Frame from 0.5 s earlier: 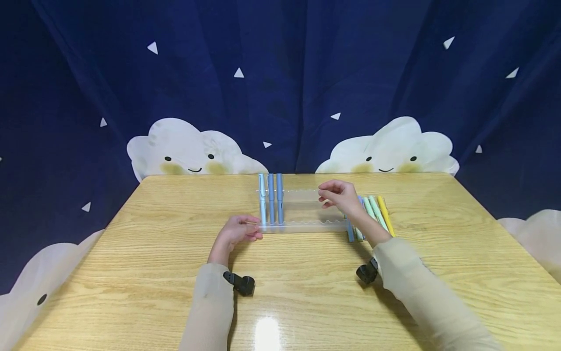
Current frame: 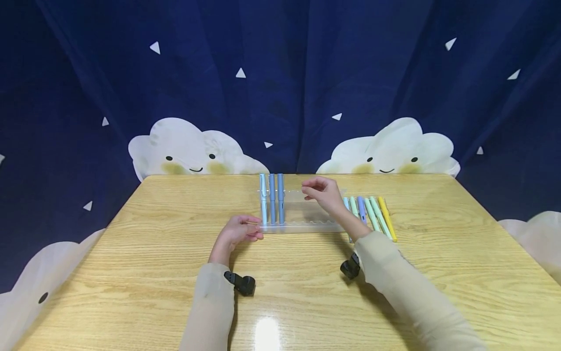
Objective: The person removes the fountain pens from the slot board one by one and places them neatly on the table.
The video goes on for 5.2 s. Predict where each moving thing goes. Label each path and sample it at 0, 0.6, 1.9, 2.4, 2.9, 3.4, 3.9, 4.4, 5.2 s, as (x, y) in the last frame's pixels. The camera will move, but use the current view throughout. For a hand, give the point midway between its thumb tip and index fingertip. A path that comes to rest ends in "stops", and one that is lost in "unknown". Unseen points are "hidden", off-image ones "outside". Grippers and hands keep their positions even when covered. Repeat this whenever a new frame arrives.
gray-blue fountain pen: (281, 199) (281, 199) (282, 200) (282, 199) (284, 199) (288, 195) (290, 189) (300, 190) (319, 199)
right hand: (306, 186) (294, 182) (282, 192) (282, 191) (286, 188) (291, 184) (295, 180) (302, 179) (320, 185)

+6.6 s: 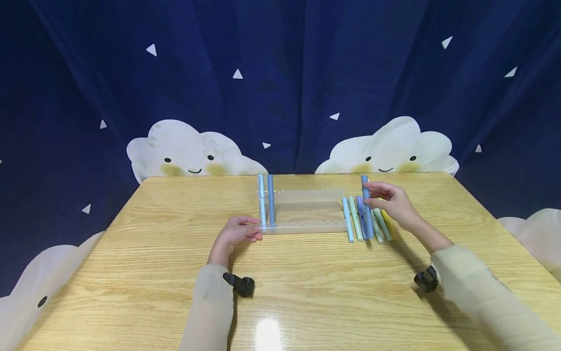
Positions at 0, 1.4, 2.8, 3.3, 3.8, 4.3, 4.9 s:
gray-blue fountain pen: (367, 207) (396, 212) (395, 218) stops
right hand: (366, 192) (394, 197) (392, 206) (394, 202) (398, 198) (387, 196) (369, 195)

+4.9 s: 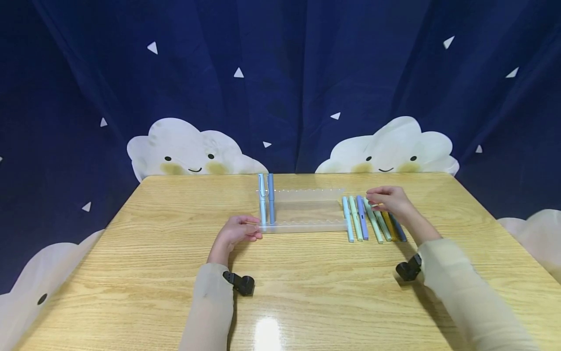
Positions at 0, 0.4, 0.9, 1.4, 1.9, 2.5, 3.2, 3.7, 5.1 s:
medium blue fountain pen: (271, 199) (271, 199) (271, 199) (271, 199) (271, 199) (271, 199) (272, 199) (274, 200) (285, 194)
right hand: (369, 195) (354, 196) (335, 197) (316, 199) (299, 200) (281, 200) (274, 203) (275, 203) (287, 191)

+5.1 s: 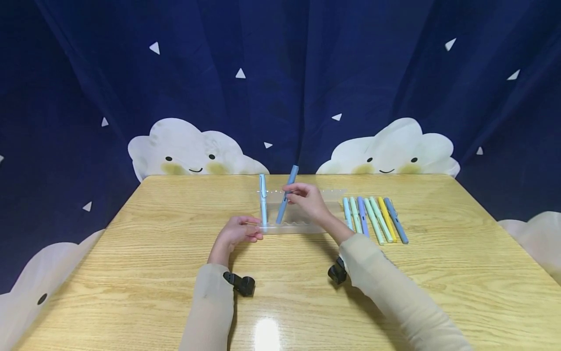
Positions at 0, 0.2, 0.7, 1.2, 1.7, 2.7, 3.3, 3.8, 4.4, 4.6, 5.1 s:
medium blue fountain pen: (287, 195) (292, 196) (309, 196) (325, 197) (342, 198) (382, 202) (402, 205) (409, 208) (408, 217) stops
right hand: (288, 192) (293, 193) (309, 190) (325, 190) (341, 192) (377, 193) (398, 196) (405, 200) (403, 209) stops

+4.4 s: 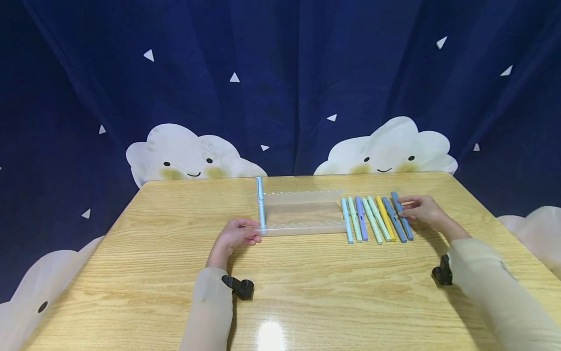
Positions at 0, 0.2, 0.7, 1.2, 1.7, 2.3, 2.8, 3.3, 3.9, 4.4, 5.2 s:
right hand: (401, 208) (400, 209) (400, 210) (400, 207) (392, 195) (374, 201) (360, 202) (338, 205) (317, 202) (293, 207) (266, 209)

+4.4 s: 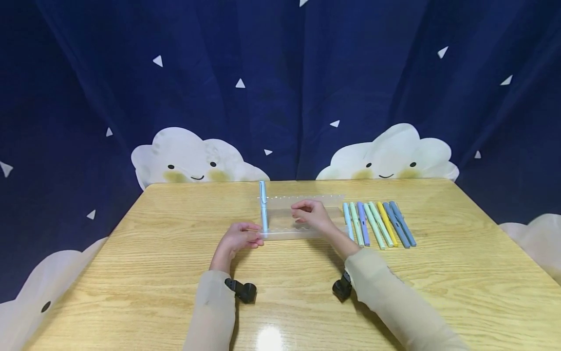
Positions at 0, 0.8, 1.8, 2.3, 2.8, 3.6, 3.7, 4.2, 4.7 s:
light blue fountain pen: (264, 207) (264, 207) (265, 206) (268, 204) (277, 200) (320, 196) (326, 195) (346, 195) (363, 199)
right hand: (295, 210) (269, 212) (265, 211) (268, 206) (278, 203) (320, 197) (325, 196) (346, 195) (363, 198)

